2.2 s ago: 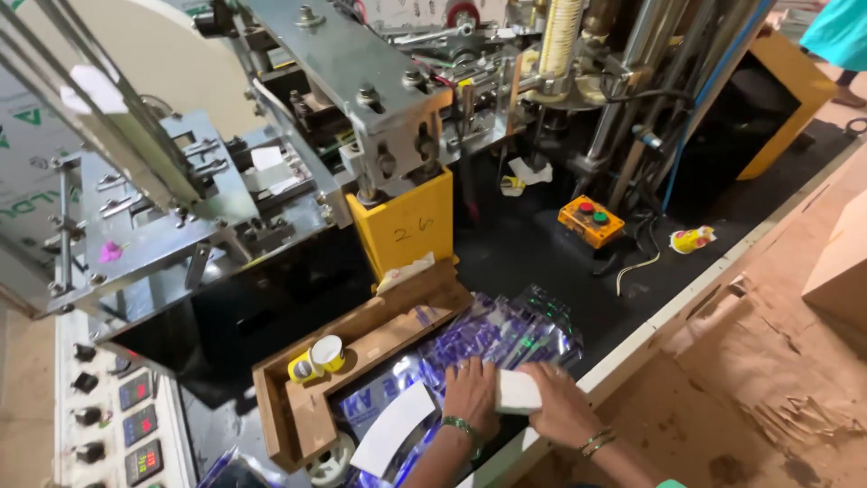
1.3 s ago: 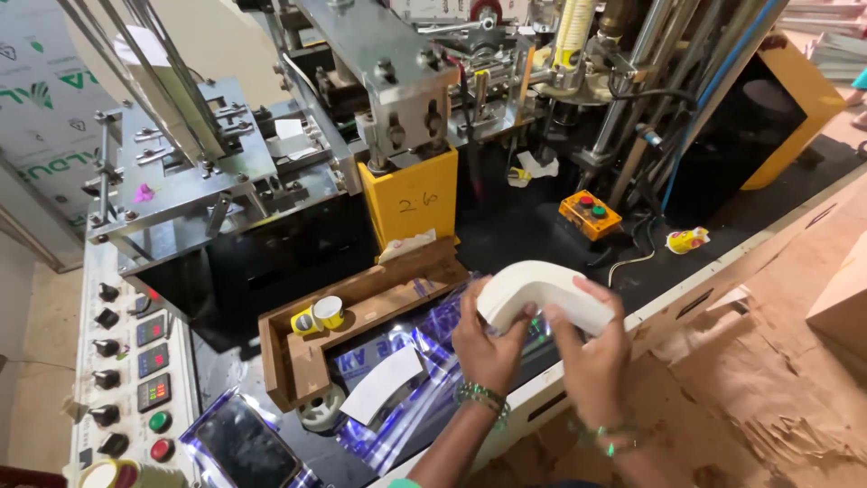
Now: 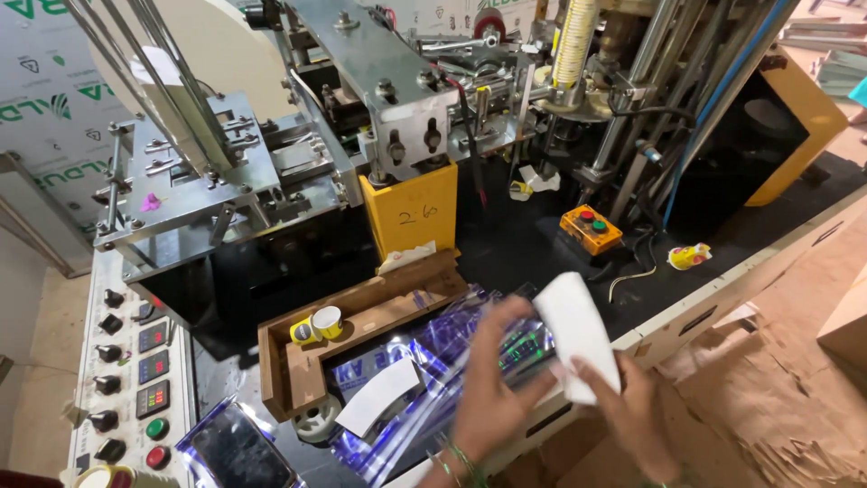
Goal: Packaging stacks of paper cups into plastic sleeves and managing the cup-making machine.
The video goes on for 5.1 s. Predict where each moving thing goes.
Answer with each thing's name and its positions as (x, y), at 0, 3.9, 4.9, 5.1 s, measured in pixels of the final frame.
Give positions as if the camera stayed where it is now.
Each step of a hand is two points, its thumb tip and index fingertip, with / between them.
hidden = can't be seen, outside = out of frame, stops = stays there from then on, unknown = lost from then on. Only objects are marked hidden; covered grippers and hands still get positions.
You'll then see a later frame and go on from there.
thin stack of white paper cup blanks: hidden hidden (393, 402) (434, 445)
left hand: (564, 372)/(525, 312) (338, 298)/(337, 286) (380, 422)/(374, 413) (416, 463)/(409, 445)

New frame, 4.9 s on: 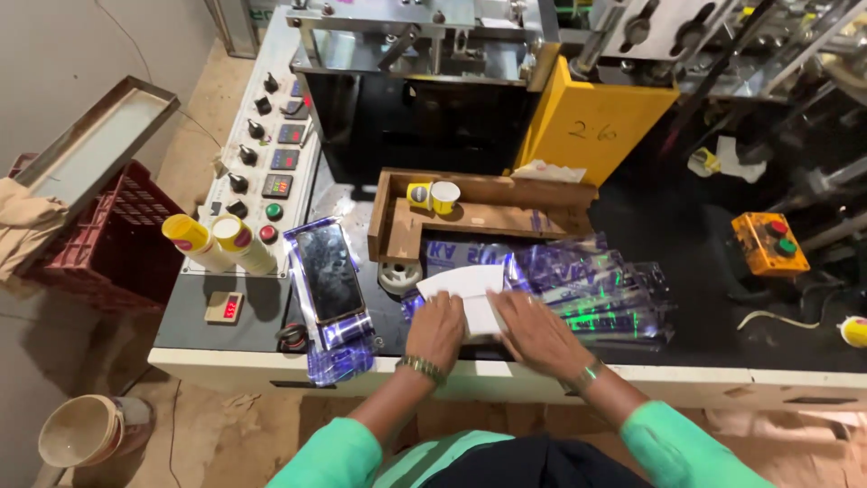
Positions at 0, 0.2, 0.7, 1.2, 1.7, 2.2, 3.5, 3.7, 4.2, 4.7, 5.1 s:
stack of white paper cup blanks: (458, 278) (458, 278) (458, 278) (472, 282) (475, 287) (475, 287) (475, 287) (475, 287) (475, 287) (485, 285) (535, 359)
thin stack of white paper cup blanks: (480, 313) (496, 371) (513, 361) (572, 291) (585, 299) stops
thin stack of white paper cup blanks: hidden hidden hidden hidden (483, 287) (509, 367) (513, 325) (516, 364) (522, 351) (574, 291) hidden
left hand: (453, 320)/(452, 310) (467, 371)/(468, 354) (480, 355)/(484, 342) (448, 292)/(444, 279) (450, 298)/(449, 276) (484, 376)/(484, 342) (474, 324)/(477, 302) (491, 371)/(489, 343) (486, 348)/(488, 336) (458, 305)/(455, 278) (497, 366)/(499, 345)
right hand: (499, 337)/(491, 291) (515, 385)/(507, 345) (536, 378)/(534, 353) (570, 327)/(596, 298) (502, 318)/(507, 275) (526, 387)/(524, 345) (525, 350)/(533, 302) (531, 384)/(529, 339) (546, 371)/(549, 347) (565, 324)/(596, 290) (539, 387)/(537, 339)

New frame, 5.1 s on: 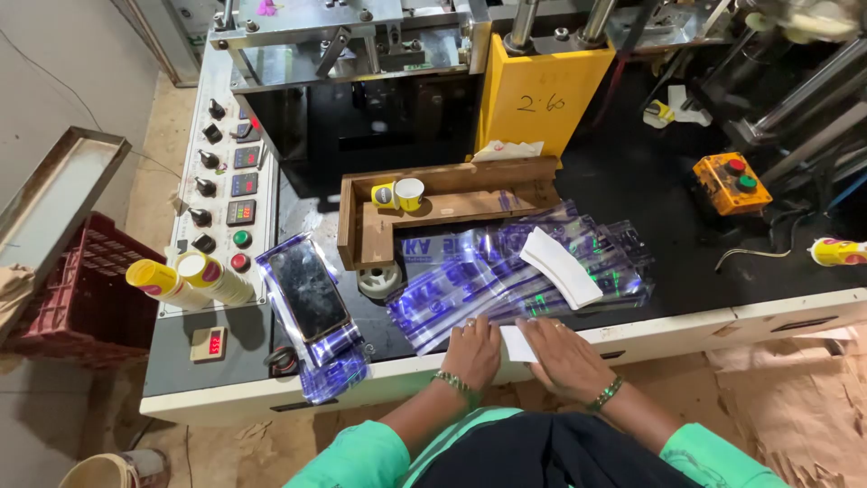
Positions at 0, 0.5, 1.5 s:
stack of white paper cup blanks: (515, 343) (516, 349) (586, 259)
left hand: (488, 352)/(487, 331) (479, 360)/(478, 344) (543, 272)/(564, 243)
right hand: (533, 365)/(522, 319) (531, 374)/(524, 327) (577, 296)/(594, 267)

